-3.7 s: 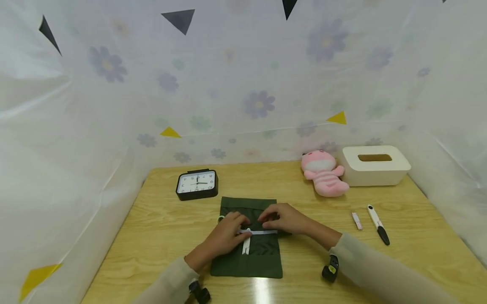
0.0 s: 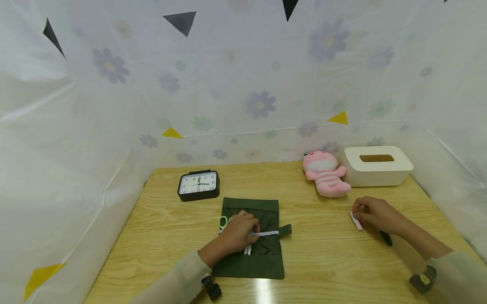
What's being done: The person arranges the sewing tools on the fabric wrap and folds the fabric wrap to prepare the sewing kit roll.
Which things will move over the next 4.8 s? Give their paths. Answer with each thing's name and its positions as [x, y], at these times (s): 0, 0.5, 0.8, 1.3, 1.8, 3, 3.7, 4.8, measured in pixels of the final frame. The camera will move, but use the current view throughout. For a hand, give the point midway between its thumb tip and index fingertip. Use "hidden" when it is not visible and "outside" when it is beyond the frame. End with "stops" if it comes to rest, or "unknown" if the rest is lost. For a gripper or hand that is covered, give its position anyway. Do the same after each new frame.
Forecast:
small pink sewing tool: [356, 220] [346, 218] [336, 221] [310, 219] [281, 212] [261, 222] [259, 224] [259, 230]
right hand: [355, 214] [349, 215] [338, 214] [310, 211] [282, 205] [264, 216] [262, 217] [261, 223]

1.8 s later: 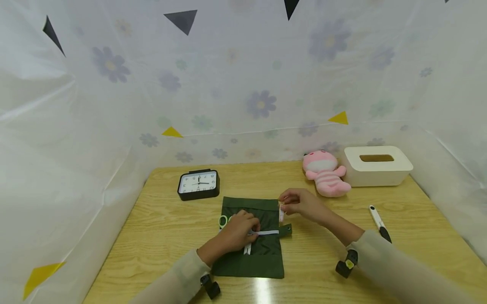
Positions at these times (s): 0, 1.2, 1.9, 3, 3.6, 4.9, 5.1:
small pink sewing tool: [282, 212] [261, 222] [259, 223] [259, 229] [258, 236] stops
right hand: [282, 205] [264, 216] [262, 217] [261, 222] [261, 228] [275, 220] [285, 218]

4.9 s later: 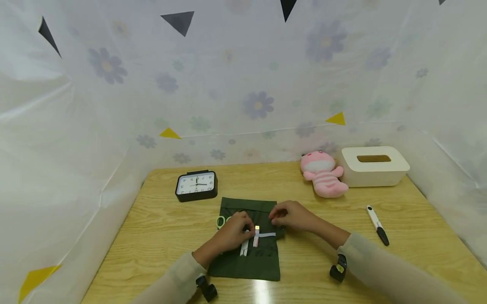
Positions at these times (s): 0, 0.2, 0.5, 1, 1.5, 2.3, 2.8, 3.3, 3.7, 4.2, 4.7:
white and black thread snips: [377, 225] [377, 225] [377, 225] [377, 225] [377, 225] [377, 225] [377, 224] [377, 223] [367, 224] [341, 221] [308, 210]
left hand: [257, 234] [257, 234] [258, 233] [260, 231] [263, 232] [265, 237] stops
right hand: [273, 221] [283, 219] [300, 217] [336, 211] [361, 211] [374, 214] [372, 216] [373, 214] [366, 212] [340, 208] [307, 197]

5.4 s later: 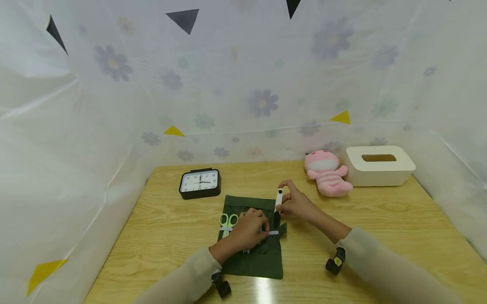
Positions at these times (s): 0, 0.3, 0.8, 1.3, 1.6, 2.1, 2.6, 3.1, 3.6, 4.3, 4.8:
white and black thread snips: [278, 209] [276, 213] [274, 220] [274, 225] [273, 229] [273, 234] [272, 240] stops
left hand: [271, 235] [271, 235] [271, 235] [271, 235] [271, 235] [271, 236] [271, 236] [271, 236] [271, 235] [258, 218] [236, 202]
right hand: [280, 197] [277, 203] [276, 208] [276, 212] [275, 214] [276, 218] [274, 225] [275, 225] [275, 220] [282, 230] [273, 269]

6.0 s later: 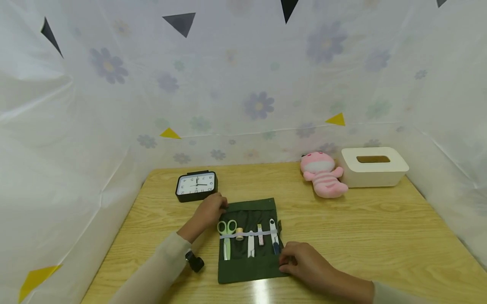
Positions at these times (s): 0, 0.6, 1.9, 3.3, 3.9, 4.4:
dark green fabric wrap: [250, 240] [258, 240] [265, 228] [266, 227] [266, 222] [265, 218]
small pink sewing tool: [260, 234] [265, 227] [265, 216] stops
white and black thread snips: [274, 236] [277, 222] [267, 205] stops
left hand: [228, 211] [221, 225] [235, 241] [244, 257] [241, 244] [238, 223]
right hand: [281, 269] [299, 242] [292, 205] [293, 247] [296, 237] [293, 218]

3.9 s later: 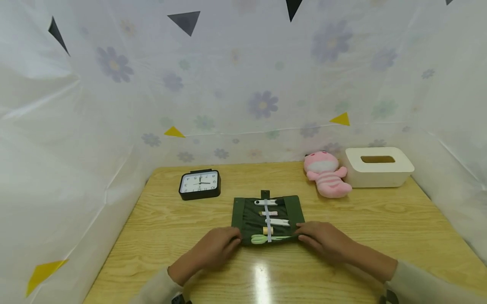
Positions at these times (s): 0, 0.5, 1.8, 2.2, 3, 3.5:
left hand: [243, 243] [241, 221] [250, 227] [248, 219] [255, 206] [264, 211]
right hand: [299, 237] [296, 217] [294, 226] [293, 216] [287, 203] [279, 200]

